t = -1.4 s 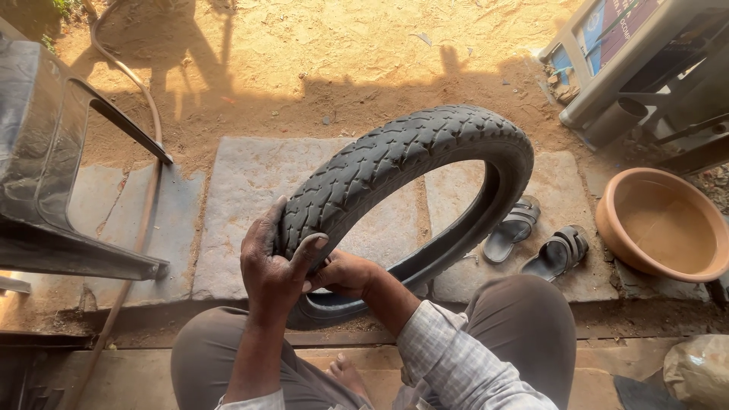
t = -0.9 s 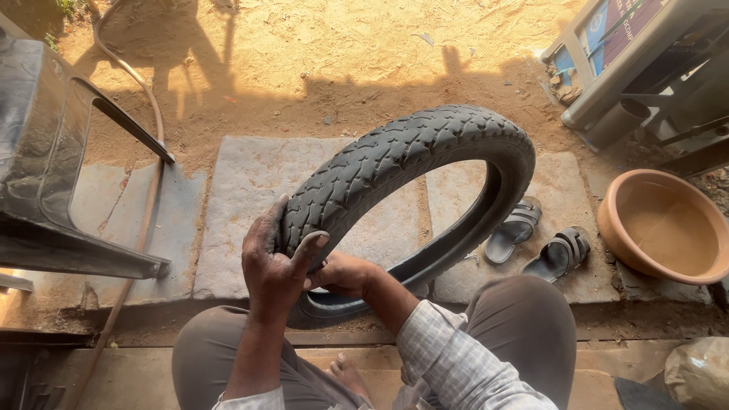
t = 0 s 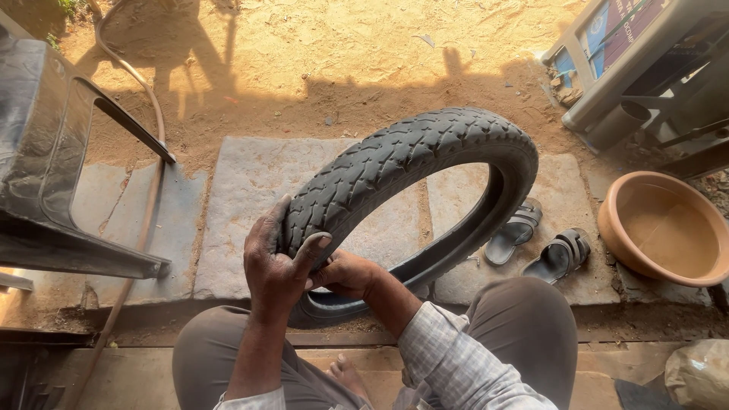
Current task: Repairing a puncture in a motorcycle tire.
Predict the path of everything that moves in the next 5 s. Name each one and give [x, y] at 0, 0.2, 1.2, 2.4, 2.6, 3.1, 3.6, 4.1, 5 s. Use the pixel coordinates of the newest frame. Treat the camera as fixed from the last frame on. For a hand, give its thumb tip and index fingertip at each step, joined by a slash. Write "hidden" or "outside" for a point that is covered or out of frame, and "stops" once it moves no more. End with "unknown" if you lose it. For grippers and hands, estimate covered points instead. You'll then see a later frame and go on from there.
right hand: [308, 283]/[288, 262] [309, 283]/[291, 264] [300, 288]/[283, 269] [298, 307]/[286, 294] [299, 329]/[292, 318] [300, 300]/[281, 279] [311, 283]/[289, 258] [300, 323]/[287, 304] [302, 298]/[281, 272]

